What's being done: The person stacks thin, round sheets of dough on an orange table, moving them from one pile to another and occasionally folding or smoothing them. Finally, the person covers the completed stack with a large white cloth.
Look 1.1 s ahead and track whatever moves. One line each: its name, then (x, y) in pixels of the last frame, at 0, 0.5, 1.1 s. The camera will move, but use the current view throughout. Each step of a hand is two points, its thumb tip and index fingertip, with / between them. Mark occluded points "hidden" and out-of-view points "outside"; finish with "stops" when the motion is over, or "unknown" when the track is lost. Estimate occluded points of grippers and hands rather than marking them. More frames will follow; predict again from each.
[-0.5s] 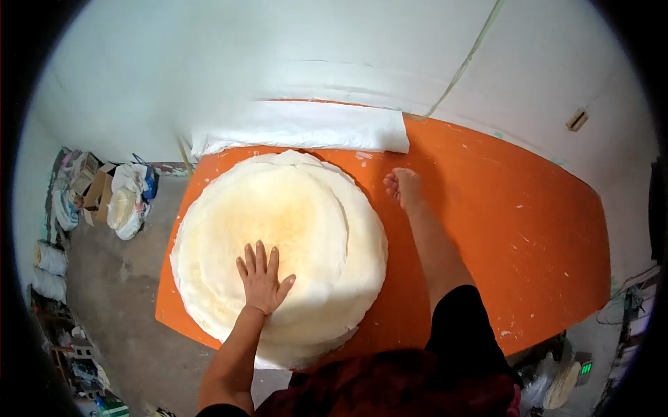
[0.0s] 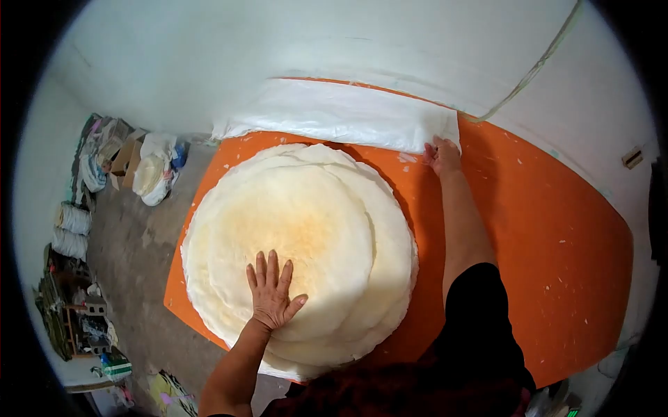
large white cloth: (342, 115) (374, 93) (358, 192)
right hand: (435, 136)/(435, 137) (450, 148)/(446, 146) (448, 203)/(454, 185)

